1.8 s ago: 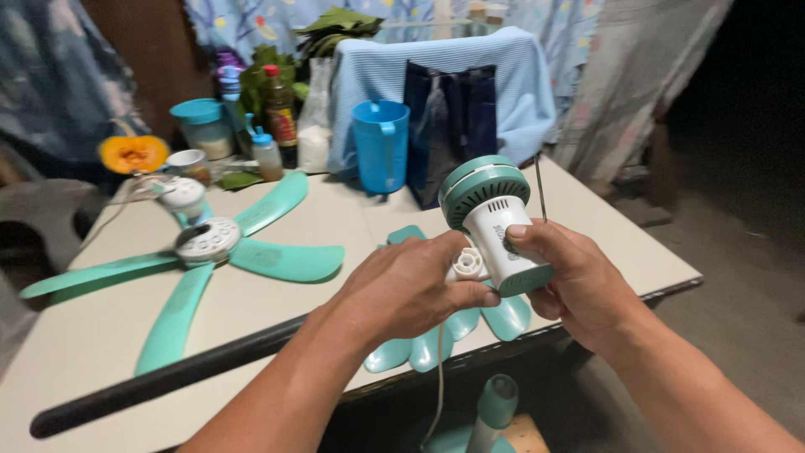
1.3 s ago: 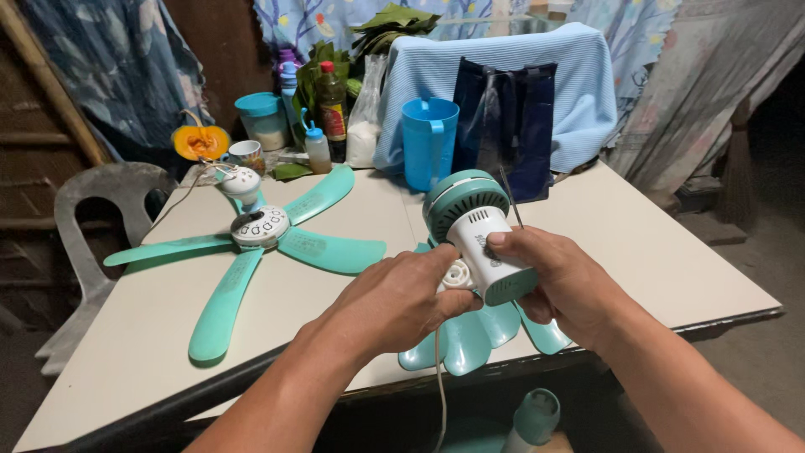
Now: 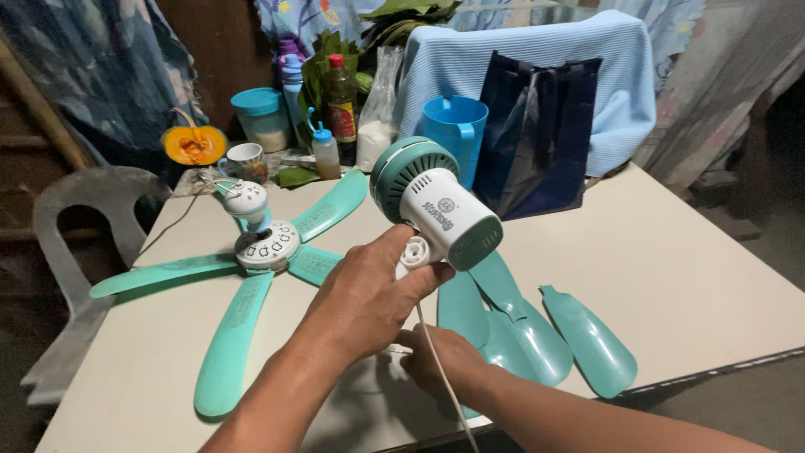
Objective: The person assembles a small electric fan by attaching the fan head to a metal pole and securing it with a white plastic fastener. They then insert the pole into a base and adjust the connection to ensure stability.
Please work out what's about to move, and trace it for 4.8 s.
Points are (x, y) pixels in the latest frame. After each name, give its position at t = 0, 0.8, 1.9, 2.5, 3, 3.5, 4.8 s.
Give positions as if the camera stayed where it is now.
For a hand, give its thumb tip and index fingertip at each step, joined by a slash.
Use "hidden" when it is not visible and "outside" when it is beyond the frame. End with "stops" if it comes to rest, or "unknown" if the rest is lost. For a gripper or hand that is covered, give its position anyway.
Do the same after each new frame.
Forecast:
white and teal fan motor head: (434, 201) (470, 200) (466, 181) (488, 166) (489, 161) (484, 160) (477, 201)
metal pole with white end: (402, 268) (434, 260) (441, 241) (440, 330) (437, 327) (434, 328) (428, 376)
red-handled screwdriver: hidden hidden (533, 270) (566, 202) (562, 196) (544, 201) (580, 259)
bolt with white plastic knob: (398, 349) hidden (504, 249) (523, 224) (511, 219) (498, 217) (503, 261)
left hand: (449, 267)/(428, 259) (465, 262)/(458, 255) (491, 233)/(476, 231) (483, 198)/(486, 246) (463, 189)/(489, 220) (457, 189)/(485, 220) (481, 230)/(482, 281)
right hand: (412, 366)/(398, 346) (405, 330)/(403, 320) (525, 239)/(508, 242) (552, 207)/(523, 221) (541, 208)/(514, 210) (514, 224)/(500, 204) (530, 259)/(522, 264)

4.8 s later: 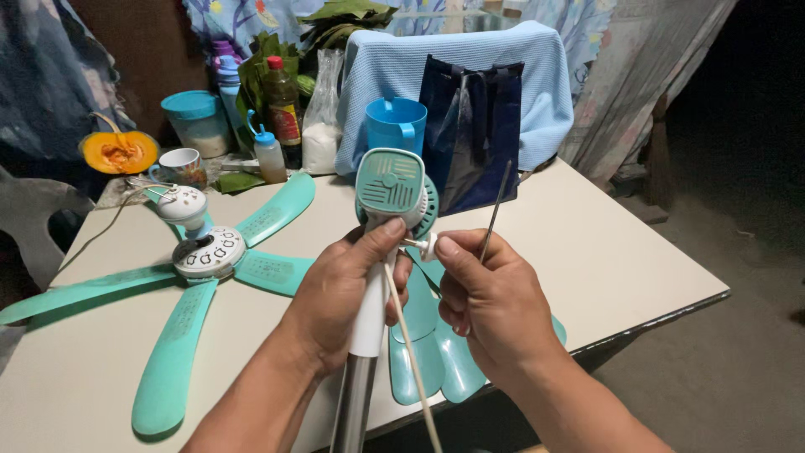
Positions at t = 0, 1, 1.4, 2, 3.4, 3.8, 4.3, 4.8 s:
white and teal fan motor head: (395, 191) (432, 165) (449, 167) (509, 176) (479, 171) (490, 186) (491, 207) (486, 189)
metal pole with white end: (362, 359) (381, 333) (394, 334) (445, 326) (427, 320) (434, 326) (441, 368) (430, 333)
red-handled screwdriver: (488, 237) (505, 203) (503, 199) (588, 222) (534, 206) (557, 237) (558, 253) (549, 226)
bolt with white plastic knob: (424, 245) (449, 217) (453, 220) (522, 230) (492, 225) (509, 236) (519, 256) (500, 240)
left hand: (400, 218)/(407, 265) (386, 190)/(431, 213) (407, 195)/(445, 224) (488, 204)/(502, 228) (461, 195)/(478, 223) (491, 216)/(493, 232) (512, 239)/(498, 261) (466, 212)/(481, 241)
right hand: (447, 241)/(441, 247) (465, 215)/(463, 220) (466, 220)/(465, 227) (538, 226)/(535, 230) (506, 226)/(491, 221) (527, 227)/(507, 235) (534, 257)/(512, 250) (509, 239)/(498, 230)

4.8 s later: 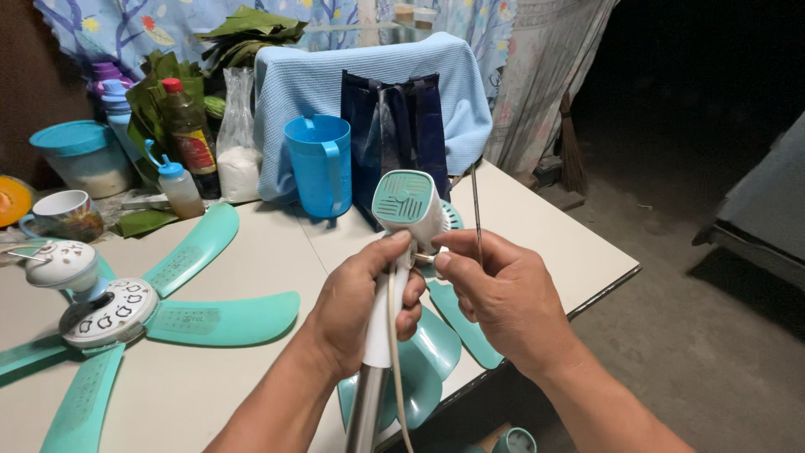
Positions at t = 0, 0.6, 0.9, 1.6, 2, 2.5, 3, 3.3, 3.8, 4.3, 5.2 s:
white and teal fan motor head: (413, 209) (400, 209) (391, 208) (392, 210) (401, 215) (425, 235) (443, 261) (455, 274) (459, 273) (478, 260) (481, 254)
metal pole with white end: (374, 371) (351, 374) (346, 375) (353, 377) (366, 383) (388, 415) (379, 451) (382, 429) (386, 400) (388, 391) (379, 388)
red-handled screwdriver: (479, 239) (475, 233) (448, 236) (436, 245) (457, 251) (499, 271) (517, 319) (517, 303) (522, 303) (547, 295) (548, 289)
bolt with white plastic knob: (434, 259) (416, 254) (398, 254) (398, 260) (416, 265) (456, 287) hidden hidden hidden hidden hidden
detached teal fan blade: (339, 333) (339, 333) (339, 333) (339, 333) (339, 333) (339, 333) (339, 333) (339, 333) (339, 333) (356, 326) (303, 311)
left hand: (396, 235)/(414, 263) (356, 235)/(396, 264) (350, 235)/(383, 267) (363, 234)/(389, 273) (388, 250)/(405, 281) (449, 270)/(443, 295) (468, 306)/(454, 312) (472, 342)/(447, 334) (424, 297)/(428, 325) (353, 341)/(335, 346) (284, 321)/(281, 318)
right hand: (442, 258)/(431, 248) (428, 250)/(420, 249) (409, 253)/(401, 253) (401, 272)/(393, 256) (419, 270)/(412, 260) (464, 275)/(459, 289) (501, 270)/(478, 319) (471, 282)/(462, 319) (469, 298)/(468, 304) (489, 289)/(490, 297) (489, 282)/(487, 288)

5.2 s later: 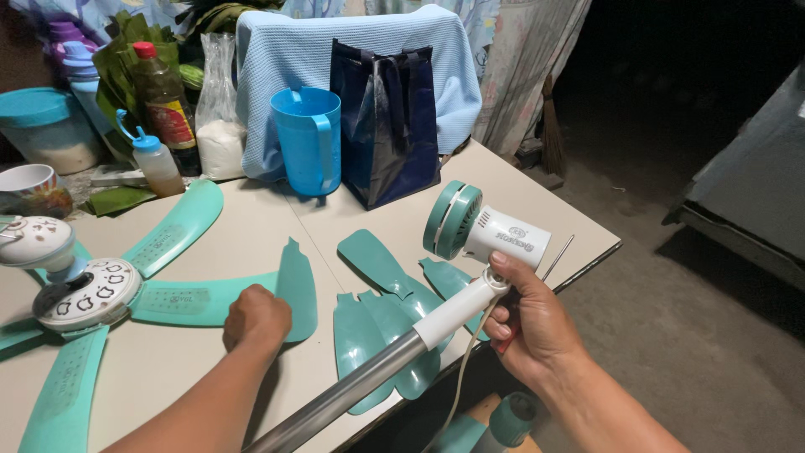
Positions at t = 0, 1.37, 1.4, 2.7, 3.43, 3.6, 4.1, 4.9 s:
white and teal fan motor head: (485, 232) (498, 235) (498, 235) (505, 217) (482, 218) (482, 220) (478, 223) (460, 228)
metal pole with white end: (384, 366) (410, 368) (410, 367) (416, 339) (395, 353) (392, 357) (390, 364) (379, 376)
red-handled screwdriver: (552, 266) (566, 267) (566, 267) (573, 249) (547, 249) (548, 252) (545, 255) (527, 255)
detached teal fan blade: (296, 292) (371, 293) stops
left hand: (273, 303)/(269, 300) (341, 334)/(343, 341) (342, 334)/(344, 341) (285, 284)/(283, 284) (313, 313)/(310, 321) (308, 317)/(304, 325) (300, 321)/(304, 321) (301, 360)/(284, 358)
right hand: (495, 259)/(489, 265) (509, 263)/(506, 271) (509, 263)/(506, 271) (516, 245)/(511, 255) (494, 246)/(487, 255) (495, 249)/(487, 255) (490, 253)/(484, 258) (473, 257)/(466, 268)

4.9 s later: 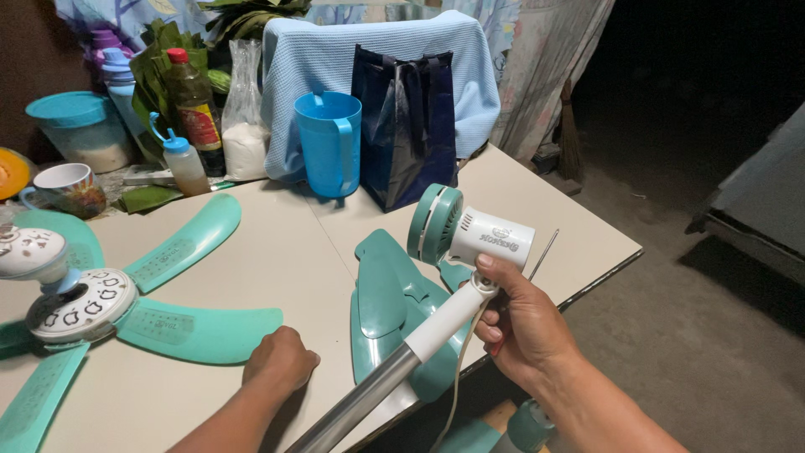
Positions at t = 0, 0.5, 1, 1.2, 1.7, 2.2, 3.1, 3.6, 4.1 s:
white and teal fan motor head: (470, 232) (474, 232) (472, 235) (461, 249) (443, 269) (423, 261) (411, 248) (426, 243) (459, 244)
metal pole with white end: (384, 379) (391, 371) (382, 375) (387, 394) (379, 418) (364, 408) (362, 382) (370, 362) (394, 346)
red-handled screwdriver: (538, 262) (543, 263) (539, 267) (526, 273) (507, 285) (487, 274) (467, 263) (478, 263) (509, 268)
left hand: (309, 359)/(293, 356) (318, 338)/(318, 336) (334, 301)/(334, 307) (331, 301)/(330, 308) (326, 306)/(326, 319) (359, 301)/(360, 319) (428, 281)/(434, 305) (444, 283)/(448, 295) (473, 286)/(475, 294)
right hand: (482, 262)/(475, 272) (485, 261)/(478, 271) (484, 263)/(476, 275) (475, 273)/(473, 284) (455, 288)/(461, 309) (437, 281)/(439, 293) (423, 268)/(423, 291) (439, 263)/(435, 275) (469, 265)/(463, 279)

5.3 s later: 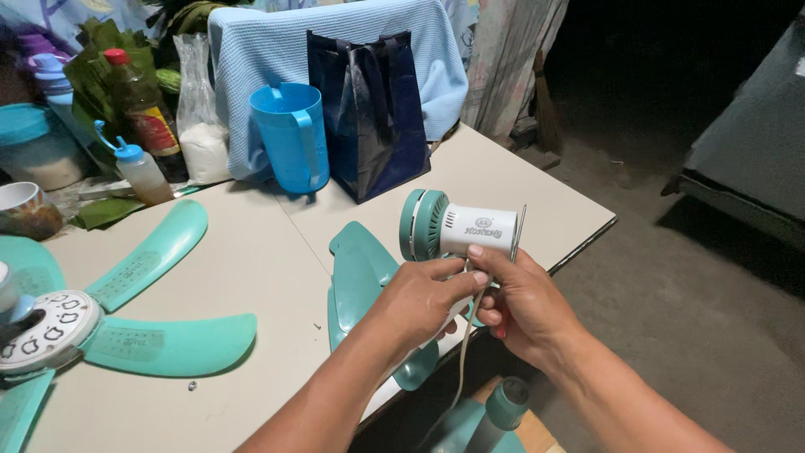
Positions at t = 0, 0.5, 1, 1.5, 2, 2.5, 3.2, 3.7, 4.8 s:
white and teal fan motor head: (458, 228) (440, 240) (451, 230) (463, 230) (463, 229) (476, 234) (509, 233) (510, 231) (441, 258)
metal pole with white end: (455, 311) (377, 372) (369, 371) (370, 373) (455, 306) (335, 411) (347, 399) (510, 302) (420, 444)
red-handled screwdriver: (516, 249) (501, 251) (512, 244) (525, 244) (526, 249) (537, 261) (550, 323) (554, 320) (529, 297)
small metal nut: (192, 385) (192, 385) (279, 353) (375, 317) (484, 277) hidden hidden hidden hidden
left hand: (483, 274)/(480, 293) (420, 293)/(426, 301) (202, 381)/(178, 382) (216, 372)/(199, 378) (473, 269)/(465, 279) (496, 268)/(490, 279) (535, 277)/(511, 279) (538, 280)/(497, 309) (472, 277)/(485, 314)
right hand: (476, 249)/(466, 256) (458, 259)/(456, 269) (467, 251)/(467, 263) (482, 250)/(473, 262) (485, 253)/(476, 261) (499, 254)/(488, 267) (537, 256)/(511, 265) (544, 254)/(523, 263) (502, 282)/(487, 284)

